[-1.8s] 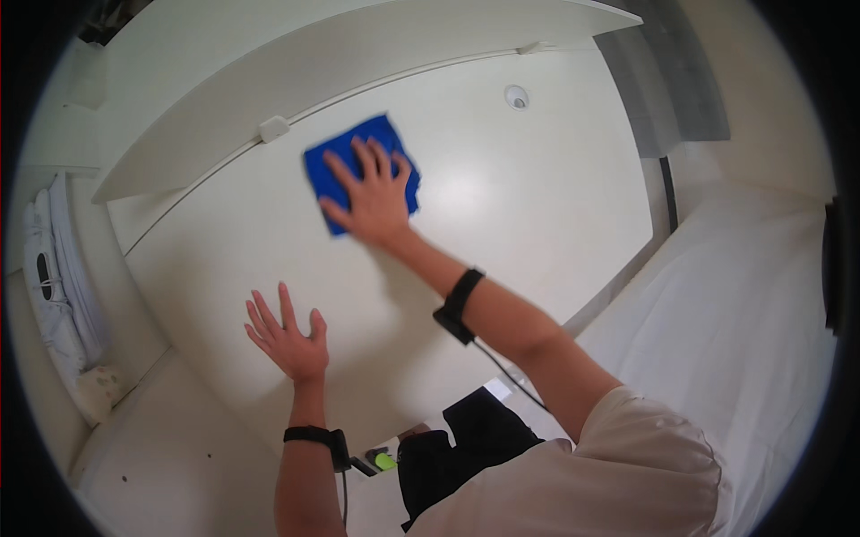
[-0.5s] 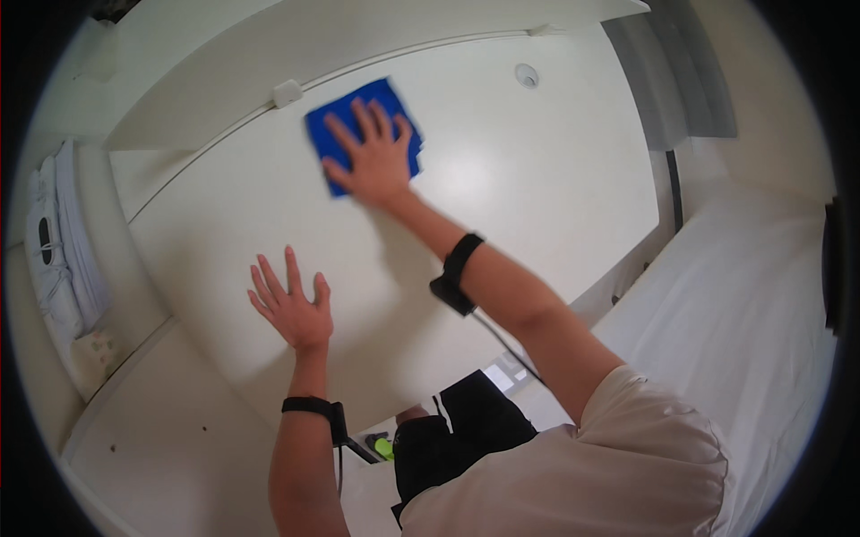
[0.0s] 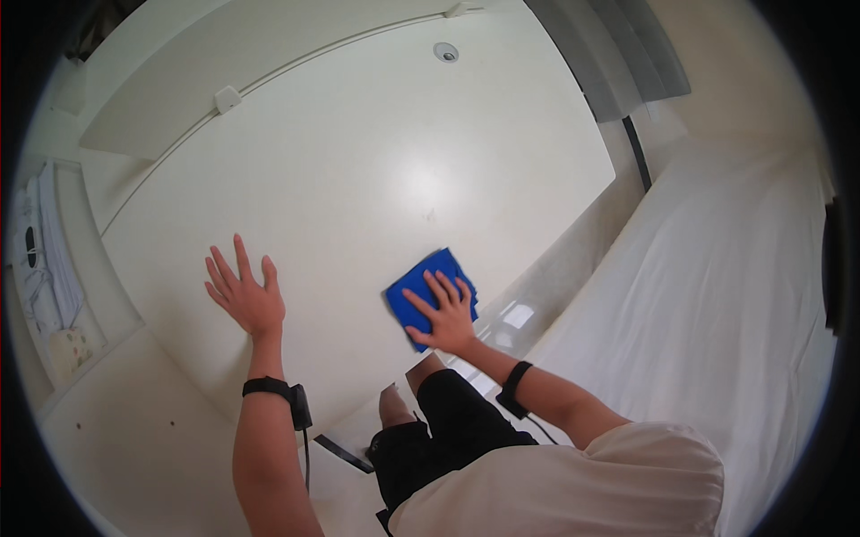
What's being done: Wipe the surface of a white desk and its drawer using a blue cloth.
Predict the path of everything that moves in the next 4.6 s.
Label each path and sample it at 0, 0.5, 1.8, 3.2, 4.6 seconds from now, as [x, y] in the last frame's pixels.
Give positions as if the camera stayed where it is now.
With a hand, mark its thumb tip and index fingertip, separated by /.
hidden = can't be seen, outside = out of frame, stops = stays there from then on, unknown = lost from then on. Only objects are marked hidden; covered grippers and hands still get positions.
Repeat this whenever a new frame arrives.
folded blue cloth: [431, 298] [390, 125] [393, 133] [254, 174] [270, 245]
left hand: [262, 259]/[236, 235] [270, 263]/[241, 237] [273, 263]/[242, 237] [261, 153]/[247, 138] [286, 228]/[264, 209]
right hand: [409, 327]/[405, 292] [358, 145]/[362, 105] [362, 150]/[369, 112] [372, 157]/[361, 133] [368, 154]/[358, 129]

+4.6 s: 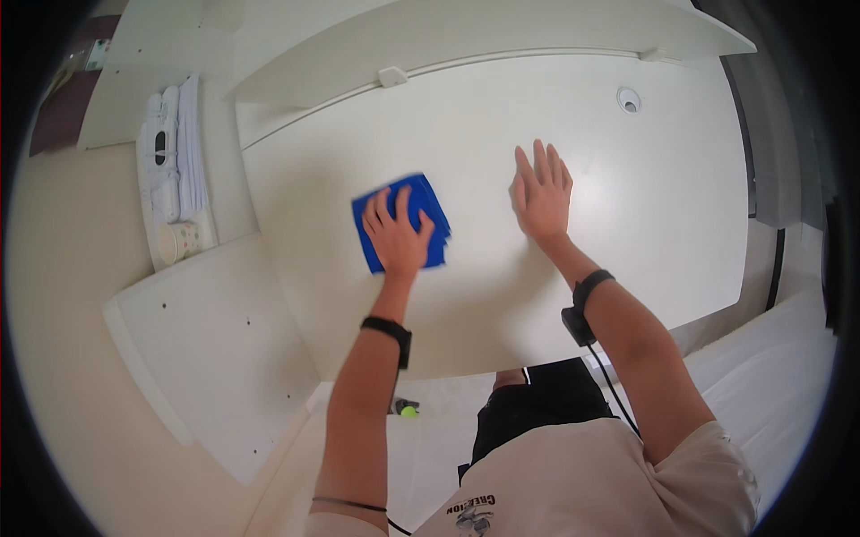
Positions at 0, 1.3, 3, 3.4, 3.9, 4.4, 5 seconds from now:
folded blue cloth: [400, 223] [394, 305] [352, 229] [376, 141] [463, 294] [398, 286] [365, 154]
left hand: [421, 214]/[407, 190] [410, 295]/[395, 274] [372, 223]/[352, 200] [397, 129]/[379, 104] [490, 293]/[480, 263] [420, 280]/[399, 253] [386, 145]/[373, 117]
right hand: [521, 178]/[519, 149] [527, 166]/[527, 139] [522, 177]/[519, 148] [520, 180]/[518, 151] [521, 169]/[520, 143] [520, 167]/[518, 140] [524, 199]/[521, 171]

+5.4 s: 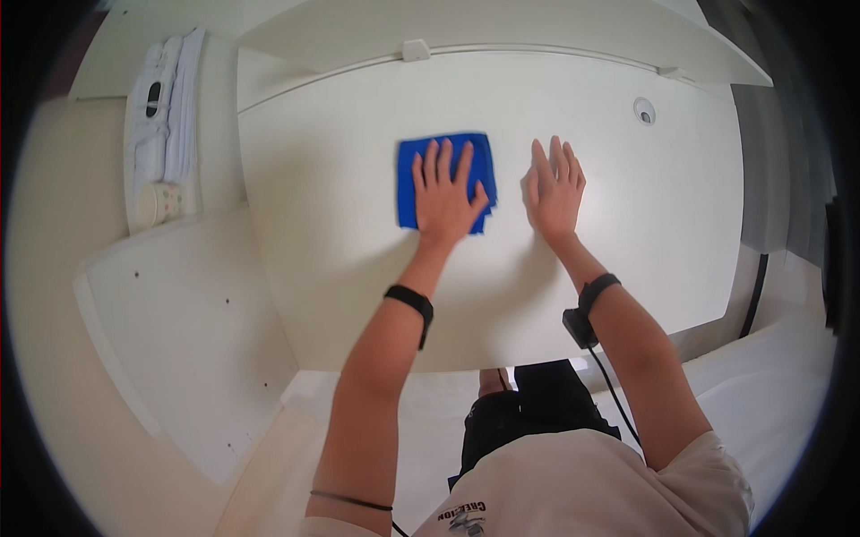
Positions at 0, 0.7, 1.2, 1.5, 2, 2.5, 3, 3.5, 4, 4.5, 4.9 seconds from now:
folded blue cloth: [446, 183] [419, 306] [350, 147] [428, 168] [418, 303] [325, 132] [404, 229] [375, 300] [315, 145] [390, 185] [388, 308]
left hand: [477, 184]/[468, 145] [444, 306]/[430, 278] [377, 145]/[359, 112] [454, 171]/[443, 133] [443, 305]/[429, 275] [349, 124]/[332, 91] [433, 232]/[420, 195] [401, 301]/[382, 273] [338, 138]/[319, 107] [419, 190]/[409, 147] [415, 311]/[401, 280]
right hand: [535, 172]/[537, 143] [539, 156]/[541, 130] [531, 171]/[535, 141] [530, 173]/[532, 142] [541, 163]/[540, 134] [538, 170]/[537, 140] [540, 167]/[539, 136] [475, 166]/[479, 131] [477, 174]/[481, 139] [478, 171]/[482, 137] [480, 162]/[483, 129]

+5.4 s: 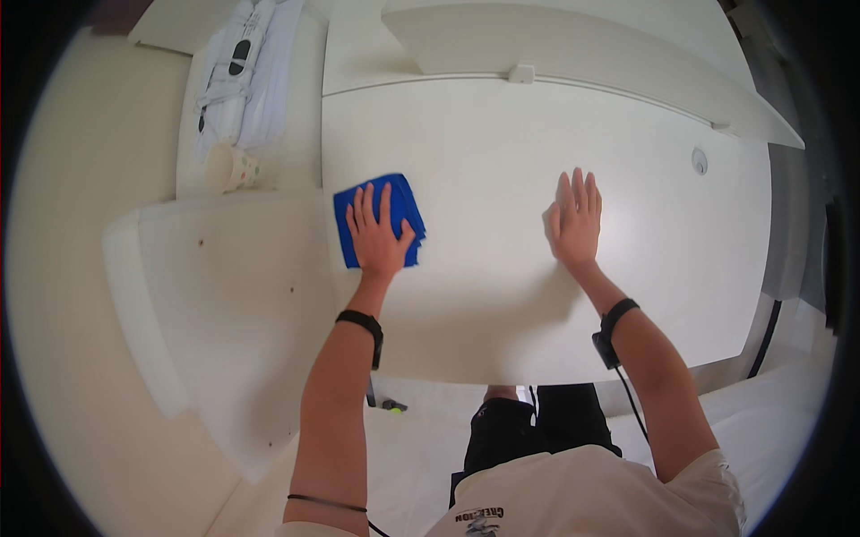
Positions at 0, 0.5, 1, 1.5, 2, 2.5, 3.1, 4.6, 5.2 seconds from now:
folded blue cloth: [379, 222] [410, 136] [466, 272] [446, 321] [405, 201] [453, 158] [469, 336] [457, 318] [408, 257]
left hand: [402, 223]/[386, 185] [436, 136]/[424, 100] [494, 277]/[488, 239] [470, 324]/[460, 293] [428, 202]/[413, 164] [479, 160]/[466, 120] [490, 342]/[483, 310] [482, 325]/[473, 289] [431, 260]/[414, 222]
right hand: [558, 205]/[566, 174] [555, 209]/[562, 176] [558, 192]/[565, 162] [564, 185]/[571, 157] [559, 199]/[565, 169] [570, 209]/[577, 180] [586, 200]/[592, 173] unknown

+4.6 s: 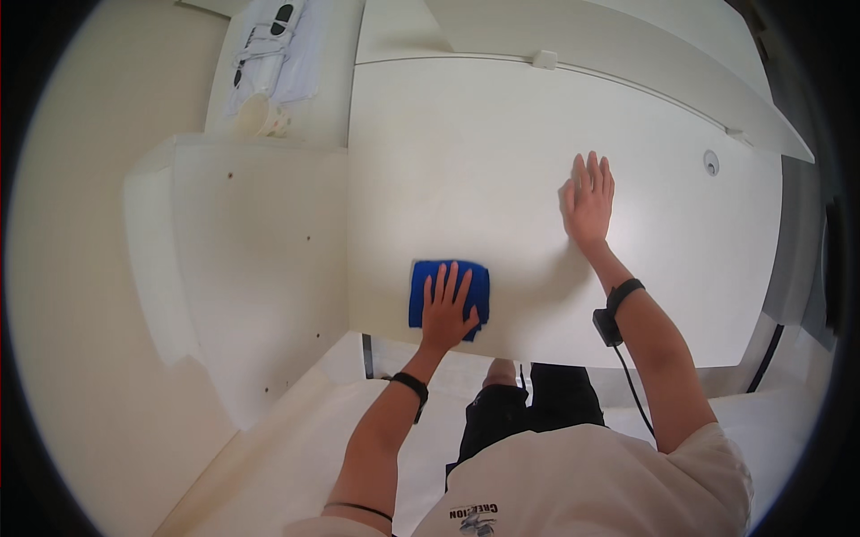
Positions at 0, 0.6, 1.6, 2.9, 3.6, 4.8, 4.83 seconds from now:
folded blue cloth: [449, 298] [407, 235] [472, 256] [403, 110] [454, 273] [456, 149] [460, 160]
left hand: [473, 308]/[467, 271] [429, 240]/[415, 201] [497, 267]/[491, 227] [425, 113]/[414, 77] [478, 287]/[475, 248] [483, 160]/[477, 118] [485, 173]/[480, 130]

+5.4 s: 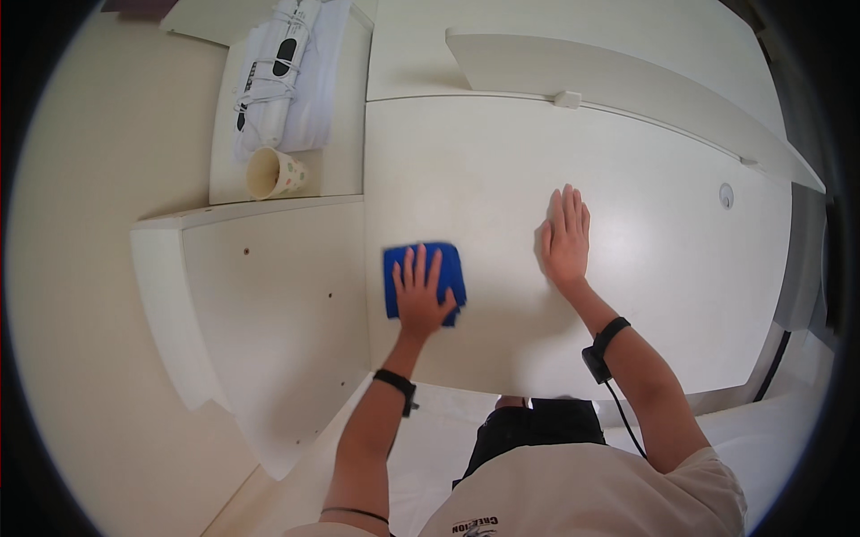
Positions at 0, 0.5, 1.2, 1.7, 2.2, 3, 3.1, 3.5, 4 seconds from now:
folded blue cloth: [425, 282] [429, 139] [436, 307] [403, 155] [454, 217] [467, 266] [464, 279] [420, 312] [403, 150]
left hand: [447, 289]/[438, 251] [455, 136]/[446, 105] [462, 308]/[451, 280] [426, 150]/[409, 121] [477, 218]/[459, 182] [493, 267]/[479, 233] [491, 286]/[477, 253] [442, 314]/[424, 286] [427, 150]/[409, 118]

